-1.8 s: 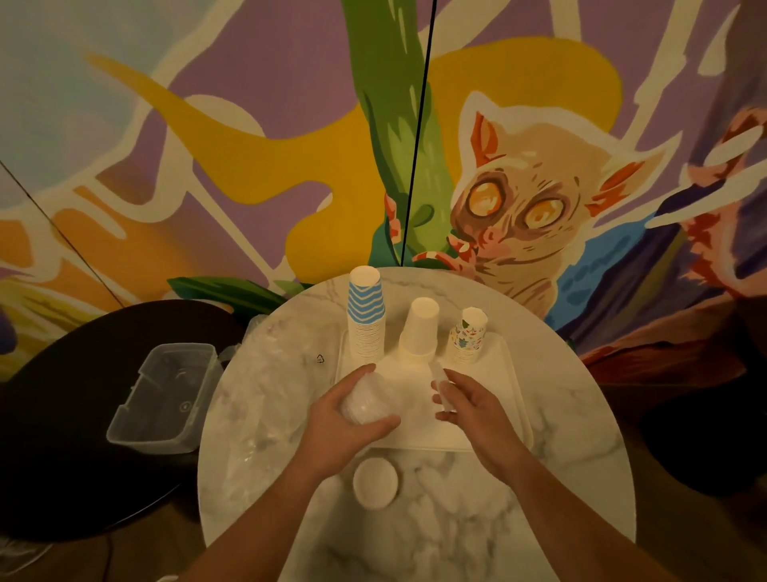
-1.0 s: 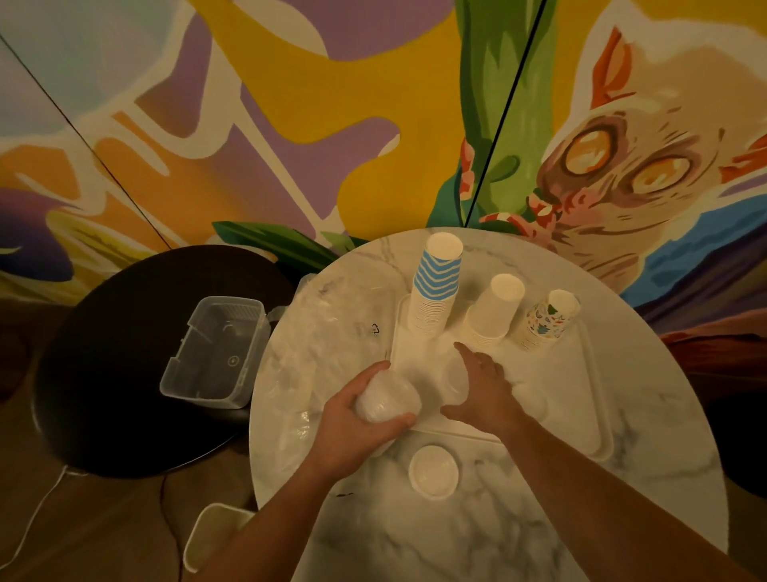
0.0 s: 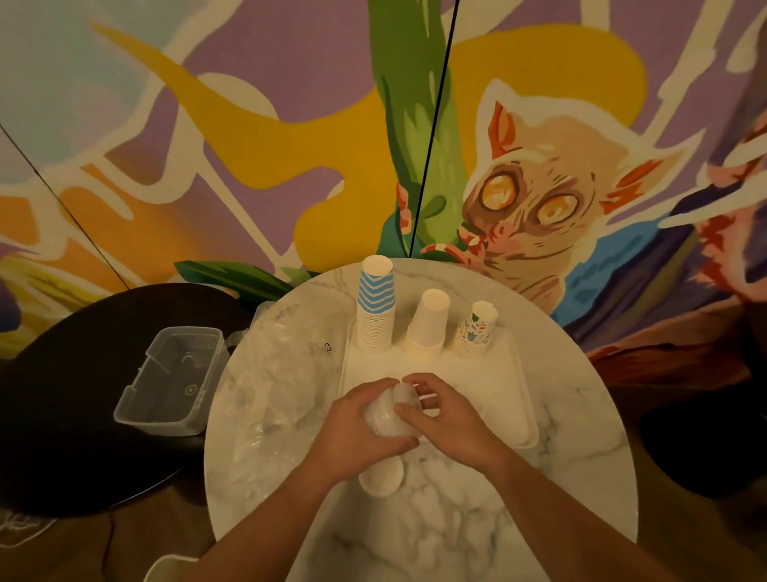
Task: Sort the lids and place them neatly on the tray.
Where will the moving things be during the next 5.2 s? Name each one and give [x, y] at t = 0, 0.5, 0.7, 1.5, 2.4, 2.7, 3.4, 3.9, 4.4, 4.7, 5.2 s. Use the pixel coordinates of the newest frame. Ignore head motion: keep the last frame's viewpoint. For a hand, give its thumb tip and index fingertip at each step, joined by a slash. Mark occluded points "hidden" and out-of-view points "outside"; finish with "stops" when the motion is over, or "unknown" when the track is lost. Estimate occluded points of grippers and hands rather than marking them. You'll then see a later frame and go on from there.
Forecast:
stack of clear plastic lids: [386, 413] [354, 410] [343, 407] [371, 398] [388, 405] [387, 395] [354, 395] [368, 393] [403, 401] [374, 398] [347, 397]
clear plastic lid: [406, 402] [428, 381] [405, 380] hidden hidden hidden hidden hidden hidden hidden hidden
clear plastic lid: hidden hidden hidden hidden hidden hidden hidden hidden hidden [439, 389] [409, 378]
left hand: [418, 444]/[404, 384] [385, 432]/[363, 382] [372, 429]/[352, 381] [404, 435]/[384, 364] [419, 446]/[403, 369] [414, 432]/[401, 368] [381, 416]/[363, 366] [399, 417]/[381, 366] [433, 451]/[422, 367] [412, 435]/[394, 367] [380, 424]/[360, 368]
right hand: [395, 407]/[401, 381] [409, 390]/[421, 367] [395, 395]/[399, 362] [370, 408]/[375, 372] [392, 412]/[395, 382] [400, 395]/[398, 376] [402, 408]/[392, 363] [379, 380]/[388, 352] [410, 402]/[406, 384] [427, 386]/[425, 371] [403, 403]/[402, 358]

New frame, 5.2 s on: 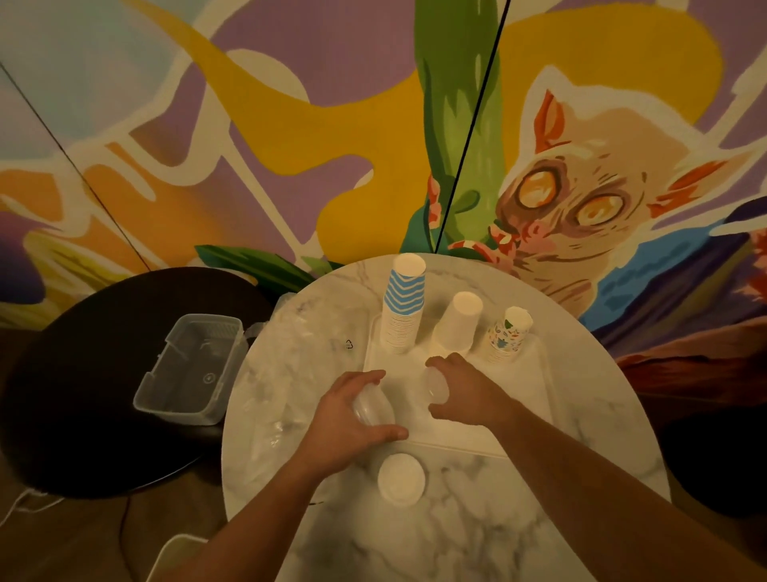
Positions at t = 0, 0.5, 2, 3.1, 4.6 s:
stack of clear plastic lids: [373, 406] [367, 405] [383, 413] [423, 404] [377, 390]
left hand: [406, 437]/[387, 374] [401, 434]/[381, 372] [416, 440]/[391, 378] [458, 446]/[435, 361] [396, 392]/[382, 365]
right hand: [428, 412]/[427, 363] [418, 415]/[421, 353] [433, 408]/[445, 352] [413, 404]/[404, 392] [422, 416]/[425, 349]

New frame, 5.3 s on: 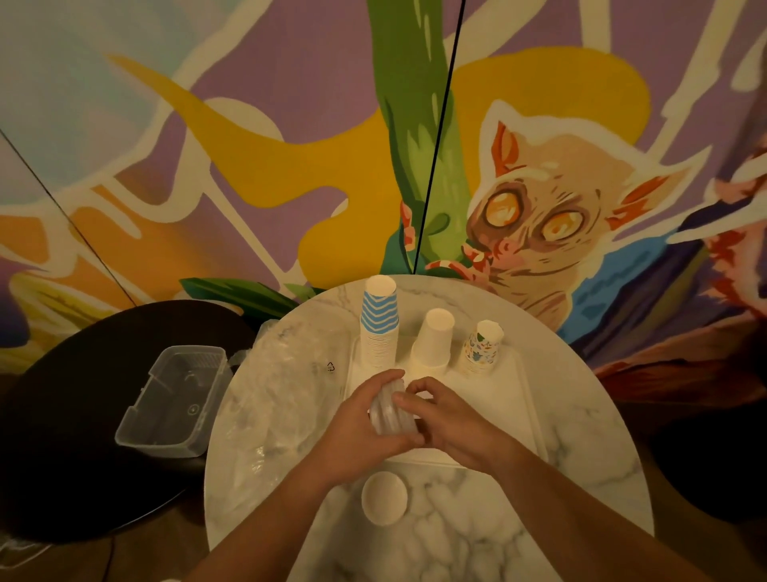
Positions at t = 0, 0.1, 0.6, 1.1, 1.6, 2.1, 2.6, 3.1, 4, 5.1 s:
stack of clear plastic lids: [391, 410] [390, 412] [386, 412] [357, 397] [356, 407] [392, 407] [381, 408] [357, 399] [368, 395] [418, 394]
clear plastic lid: hidden hidden [414, 411] [444, 368] [406, 400] hidden hidden hidden hidden hidden
clear plastic lid: hidden hidden hidden hidden hidden hidden [414, 411] [438, 375] hidden hidden
left hand: [423, 440]/[403, 373] [418, 441]/[401, 374] [419, 437]/[402, 377] [388, 411]/[367, 374] [386, 424]/[366, 383] [426, 452]/[405, 373] [410, 426]/[398, 383] [389, 404]/[374, 371] [392, 393]/[380, 375] [438, 418]/[413, 372]
right hand: [392, 397]/[399, 399] [396, 395]/[394, 392] [406, 390]/[396, 394] [420, 382]/[438, 348] [395, 426]/[398, 372] [388, 405]/[389, 364] [409, 403]/[396, 385] [421, 392]/[425, 351] [406, 381]/[398, 381] [504, 416]/[495, 408]

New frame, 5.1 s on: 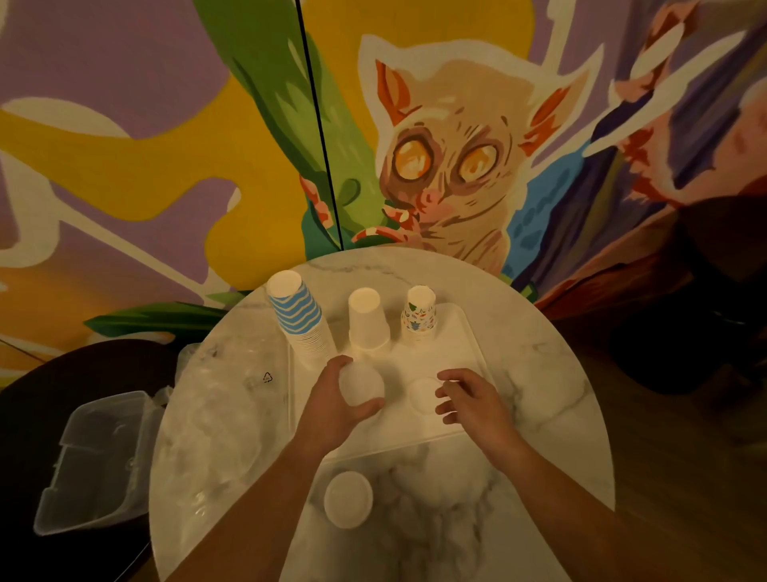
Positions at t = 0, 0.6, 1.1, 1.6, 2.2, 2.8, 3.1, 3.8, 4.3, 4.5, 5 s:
stack of white lids: [349, 499] [349, 499] [349, 499] [347, 502] [344, 475] [380, 466] [378, 450] [395, 451] [414, 438] [396, 441] [385, 448]
white cup lid: hidden hidden hidden hidden hidden [395, 476] [452, 403] [431, 406] [431, 406] [431, 406] hidden
white cup lid: hidden hidden hidden hidden hidden hidden hidden hidden [436, 429] [449, 389] [422, 399]
left hand: [383, 405]/[349, 363] [393, 407]/[380, 361] [310, 443]/[301, 425] [334, 530]/[338, 500] [366, 512]/[347, 446] [411, 508]/[395, 423] [414, 476]/[385, 412] [432, 475]/[396, 421] [460, 475]/[423, 399] [444, 467]/[401, 406] [428, 476]/[388, 414]
right hand: [448, 385]/[437, 379] [452, 401]/[439, 398] [382, 473]/[379, 479] [356, 505]/[361, 483] [354, 480]/[353, 462] [399, 453]/[385, 450] [434, 416]/[445, 382] [416, 404]/[416, 389] [434, 428]/[419, 398] [433, 407]/[436, 375] [418, 422]/[407, 368]

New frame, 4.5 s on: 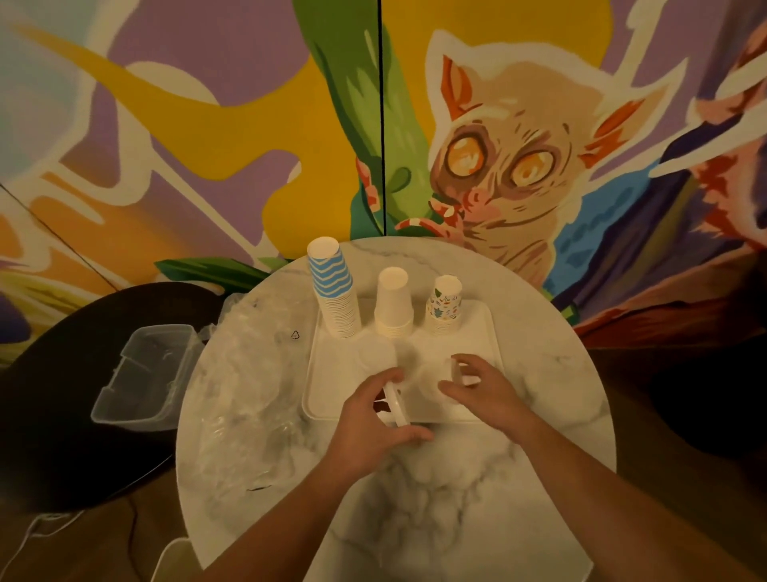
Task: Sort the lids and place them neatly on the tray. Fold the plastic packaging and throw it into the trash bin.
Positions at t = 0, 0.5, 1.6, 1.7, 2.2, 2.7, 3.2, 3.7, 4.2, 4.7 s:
stack of white lids: [395, 404] [385, 409] [438, 373] stops
white cup lid: [457, 373] [431, 382] hidden hidden hidden hidden hidden hidden hidden hidden
clear plastic packaging: [249, 386] [249, 386] [249, 386] [249, 386] [249, 386] [249, 386] [261, 370] [260, 353] [304, 364] [340, 378]
left hand: [435, 435]/[407, 374] [418, 441]/[393, 380] [403, 426]/[403, 407] [396, 427]/[400, 409] [391, 422]/[398, 422] [303, 396]/[310, 393] [236, 385]/[226, 371] [227, 338]/[236, 342] [273, 337]/[288, 337] [299, 340]/[304, 336]
right hand: [438, 385]/[448, 359] [423, 402]/[422, 351] [425, 395]/[431, 350] [422, 398]/[426, 353] [420, 395]/[425, 346] [342, 361]/[333, 357] [250, 383]/[275, 362] [264, 349]/[262, 343] [316, 348]/[299, 370] [358, 430]/[354, 388]

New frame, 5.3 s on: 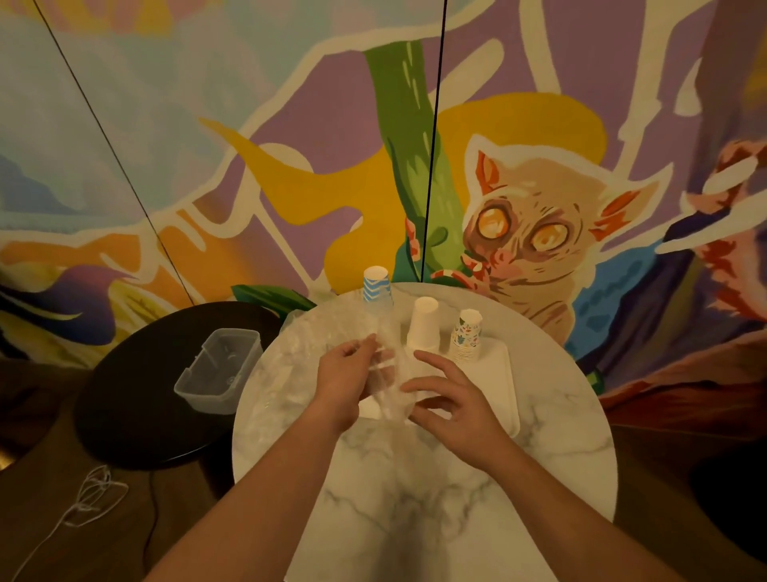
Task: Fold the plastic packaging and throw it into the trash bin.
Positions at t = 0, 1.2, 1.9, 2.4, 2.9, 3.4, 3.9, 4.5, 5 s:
clear plastic packaging: [383, 366] [346, 338] [359, 354] [349, 371] [300, 393] [216, 459] [153, 539] [196, 580] [194, 559]
left hand: [376, 337]/[386, 345] [344, 333]/[343, 315] [356, 340]/[370, 335] [348, 361]/[355, 342] [301, 399]/[304, 383] [215, 449]/[218, 443] [151, 552]/[146, 548] [203, 580]/[194, 581] [176, 562]/[180, 560]
right hand: [407, 408]/[400, 385] [334, 368]/[360, 350] [374, 352]/[380, 359] [362, 384]/[358, 366] [317, 381]/[309, 388] [224, 447]/[226, 440] [152, 520]/[162, 510] [180, 517]/[181, 519] [175, 516]/[182, 507]

